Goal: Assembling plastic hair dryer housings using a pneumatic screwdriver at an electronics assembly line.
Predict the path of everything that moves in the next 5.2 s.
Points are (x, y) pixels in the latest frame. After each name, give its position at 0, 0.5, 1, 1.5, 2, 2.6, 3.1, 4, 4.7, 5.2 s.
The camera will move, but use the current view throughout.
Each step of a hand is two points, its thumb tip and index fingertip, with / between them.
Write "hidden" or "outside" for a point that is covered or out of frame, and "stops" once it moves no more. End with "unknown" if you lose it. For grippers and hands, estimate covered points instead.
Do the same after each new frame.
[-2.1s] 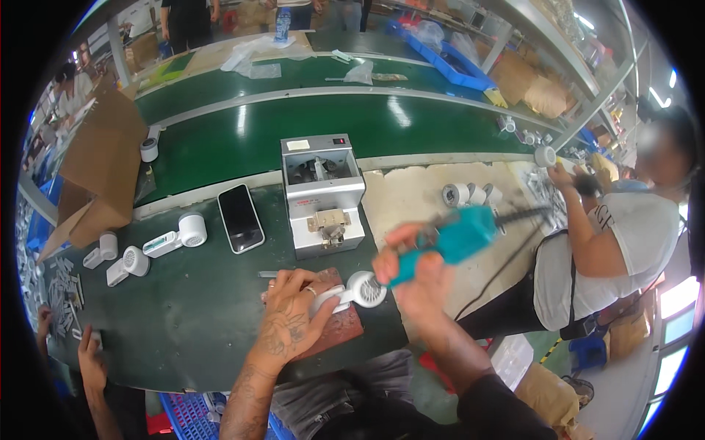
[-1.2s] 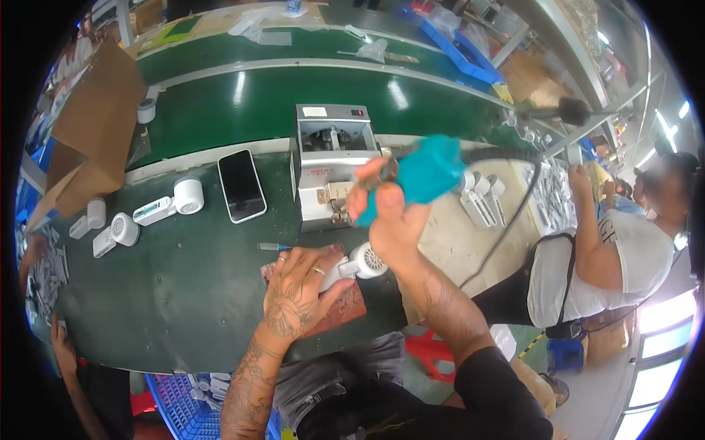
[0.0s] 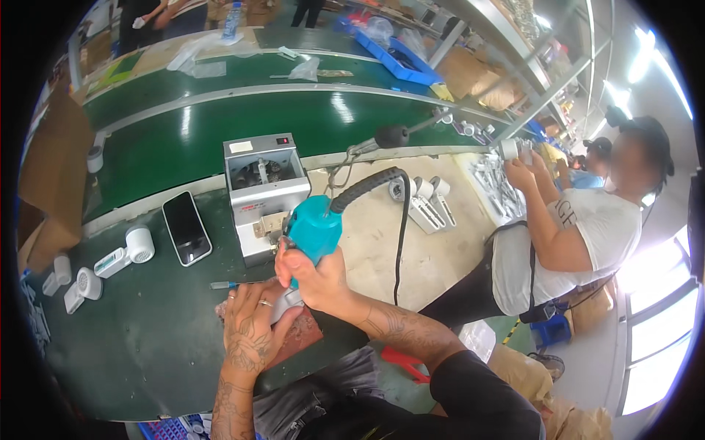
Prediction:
teal electric screwdriver: (312, 233) (327, 199) (353, 233) (342, 256) (442, 304) (451, 309) (451, 310) (319, 191) (337, 231) (339, 242)
white plastic dryer housing: (289, 300) (295, 295) (293, 298) (283, 302) (252, 328) (66, 353) (66, 353) (66, 353) hidden hidden
white plastic dryer housing: (410, 200) (410, 200) (410, 200) (410, 200) (410, 200) (410, 200) (390, 206) (306, 300) (297, 303) (295, 302)
left hand: (297, 314)/(280, 287) (288, 307)/(282, 284) (290, 306)/(284, 283) (291, 308)/(283, 283) (228, 343)/(228, 322) (413, 237)/(408, 213) (383, 231)/(377, 206) (306, 316)/(296, 291) (303, 313)/(290, 290) (303, 314)/(287, 294)
right hand: (283, 251)/(281, 260) (301, 211)/(286, 196) (322, 248)/(300, 241) (317, 280)/(305, 271) (432, 328)/(381, 303) (440, 333)/(414, 304) (444, 330)/(417, 307) (293, 202)/(283, 193) (315, 255)/(295, 242) (312, 263)/(299, 254)

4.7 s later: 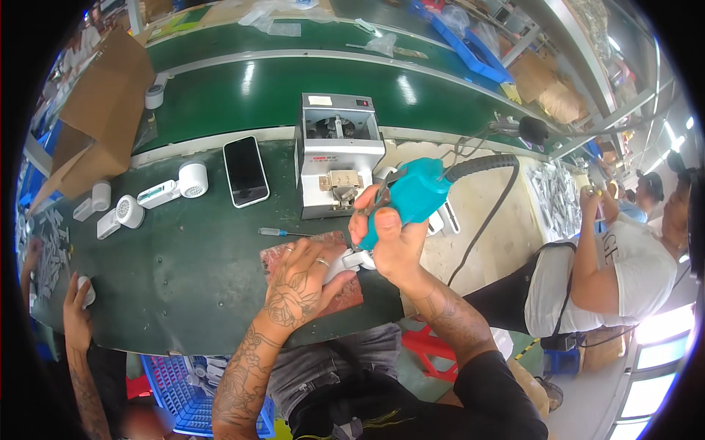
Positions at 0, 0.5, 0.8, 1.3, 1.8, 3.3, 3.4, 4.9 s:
teal electric screwdriver: (410, 197) (407, 209) (401, 204) (396, 158) (425, 218) (474, 303) (474, 305) (392, 158)
white plastic dryer housing: (351, 261) (350, 260) (348, 262) (355, 262) (352, 263) (97, 288) (97, 288) hidden
white plastic dryer housing: (431, 221) (431, 221) (431, 221) (431, 221) (431, 221) (431, 221) (431, 221) (352, 262)
left hand: (349, 276)/(341, 249) (349, 276)/(337, 254) (349, 278)/(335, 256) (345, 273)/(341, 251) (342, 273)/(340, 249) (409, 234)/(401, 204) (421, 227)/(411, 199) (338, 262)/(340, 246)
right hand: (388, 213)/(362, 201) (379, 222)/(362, 213) (371, 215)/(360, 214) (368, 162)/(357, 157) (403, 235)/(372, 217) (462, 329)/(437, 295) (458, 330)/(434, 296) (365, 162)/(353, 157)

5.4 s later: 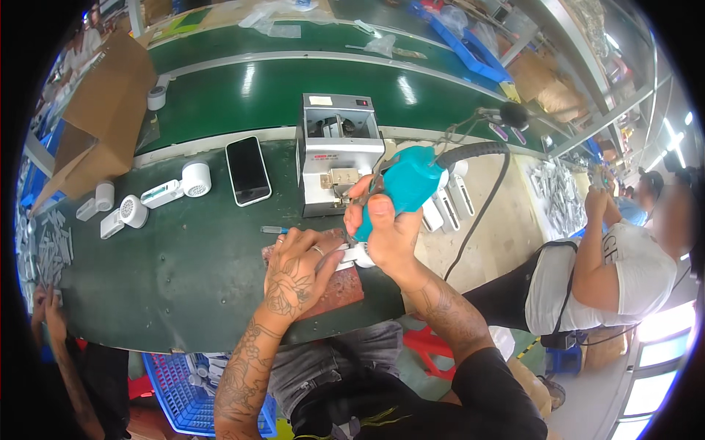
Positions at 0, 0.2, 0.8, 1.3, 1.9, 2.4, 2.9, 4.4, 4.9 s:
teal electric screwdriver: (403, 187) (394, 190) (410, 154) (422, 188) (416, 215) (502, 285) (481, 294) (452, 188) (394, 152)
white plastic dryer housing: (351, 256) (350, 257) (353, 256) (354, 255) (350, 253) (304, 288) (112, 268) hidden hidden
white plastic dryer housing: (431, 212) (431, 212) (431, 212) (431, 212) (431, 212) (431, 212) (431, 212) (359, 257) (354, 258)
left hand: (338, 258)/(336, 243) (338, 258)/(333, 246) (336, 262)/(337, 242) (337, 265)/(338, 240) (341, 266)/(340, 241) (291, 288)/(297, 267) (377, 247)/(364, 224) (339, 263)/(340, 247) (347, 275)/(341, 247)
right hand: (375, 198)/(356, 192) (365, 203)/(352, 203) (380, 163)/(361, 154) (394, 191)/(368, 187) (388, 233)/(369, 225) (519, 302)/(473, 269) (469, 316)/(443, 285) (424, 202)/(395, 181) (369, 159)/(357, 160)

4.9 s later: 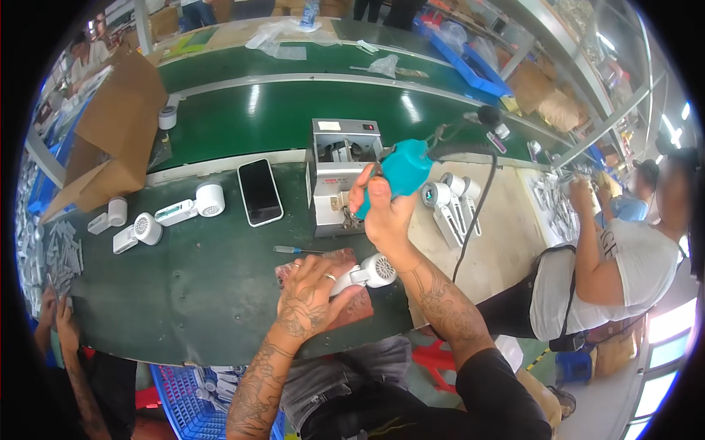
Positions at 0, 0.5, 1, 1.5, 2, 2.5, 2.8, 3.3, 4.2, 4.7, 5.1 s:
teal electric screwdriver: (399, 174) (410, 211) (397, 211) (397, 170) (418, 228) (409, 243) (481, 290) (479, 308) (487, 298) (451, 259) (431, 184)
white plastic dryer housing: (439, 207) (439, 207) (439, 207) (439, 207) (439, 207) (439, 207) (439, 207) (439, 207) (408, 268) (367, 287) (371, 276)
white plastic dryer housing: (362, 275) (359, 275) (354, 274) (361, 274) (356, 274) (365, 274) (350, 295) (169, 283) (169, 283) hidden hidden
left hand: (356, 291)/(350, 265) (356, 289)/(347, 266) (356, 289)/(343, 266) (351, 286)/(350, 264) (349, 285)/(346, 264) (350, 286)/(349, 260) (300, 310)/(306, 289) (364, 257)/(351, 244) (378, 281)/(376, 265) (355, 296)/(349, 282) (358, 285)/(350, 269)
right hand: (375, 181)/(363, 182) (383, 223)/(365, 222) (376, 223)/(362, 224) (369, 177)/(361, 179) (398, 247)/(369, 236) (384, 261)/(369, 255) (468, 309)/(423, 286) (464, 328)/(444, 299) (484, 318)/(443, 294) (446, 289)/(394, 251) (413, 194)/(384, 175)

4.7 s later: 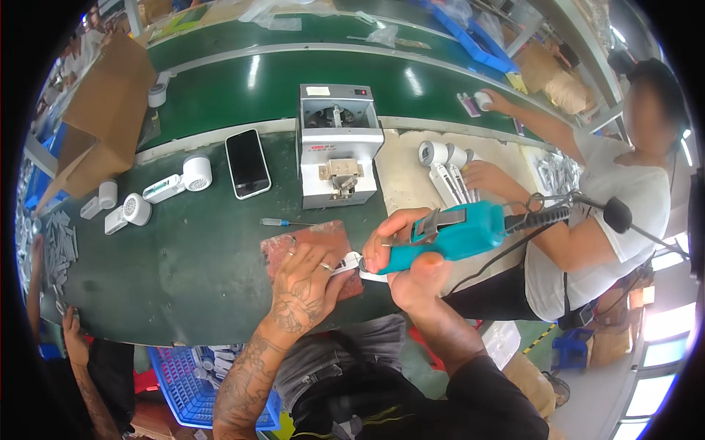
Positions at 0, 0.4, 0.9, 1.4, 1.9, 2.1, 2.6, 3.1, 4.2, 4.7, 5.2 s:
teal electric screwdriver: (446, 235) (425, 150) (389, 138) (394, 180) (386, 174) (398, 135) (389, 132) (419, 195) (474, 285) (446, 292) (421, 302)
white plastic dryer housing: (355, 263) (361, 251) (353, 247) (348, 249) (348, 247) (355, 246) (354, 247) (350, 250) (360, 272) (174, 279) (164, 282)
left hand: (345, 272)/(339, 257) (348, 260)/(340, 243) (349, 263)/(336, 237) (350, 263)/(334, 239) (349, 262)/(333, 241) (342, 258)/(334, 240) (340, 257)/(338, 239) (339, 258)/(338, 239) (336, 287)/(338, 269) (172, 303)/(162, 291) (158, 304)/(148, 292)
right hand: (438, 269)/(383, 225) (402, 159)/(374, 141) (363, 147)/(350, 149) (365, 192)/(351, 196) (362, 184)/(351, 187) (366, 140)/(351, 142) (359, 135)/(352, 138) (396, 206)/(366, 195) (468, 305)/(425, 278) (432, 319)/(406, 283) (404, 329)/(377, 294)

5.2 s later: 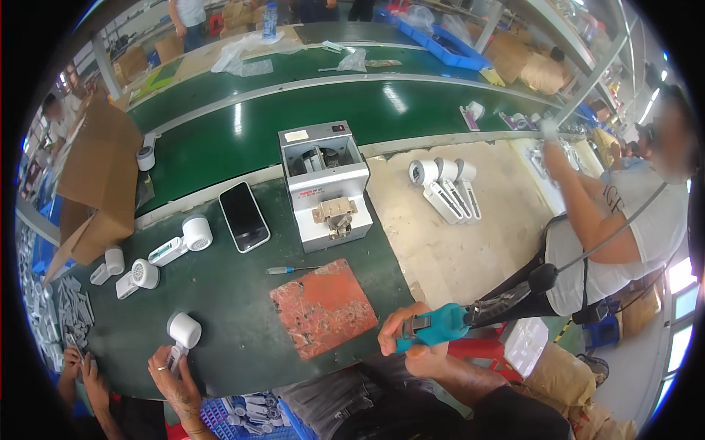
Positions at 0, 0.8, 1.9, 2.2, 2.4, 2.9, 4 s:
teal electric screwdriver: (434, 327) (477, 303) (463, 231) (380, 171) (374, 174) (399, 208) (382, 172)
white plastic dryer housing: (182, 340) (130, 334) stops
left hand: (179, 361)/(168, 350) (447, 219)/(421, 218) (347, 292)/(345, 275) (359, 298)/(348, 276) (359, 297)/(346, 275) (356, 296)/(345, 273) (354, 293)/(348, 274)
right hand: (420, 357)/(390, 326) (468, 331)/(441, 302) (453, 248)/(401, 227) (353, 185)/(339, 177) (348, 190)/(338, 184) (376, 230)/(352, 222) (351, 187)/(344, 184)

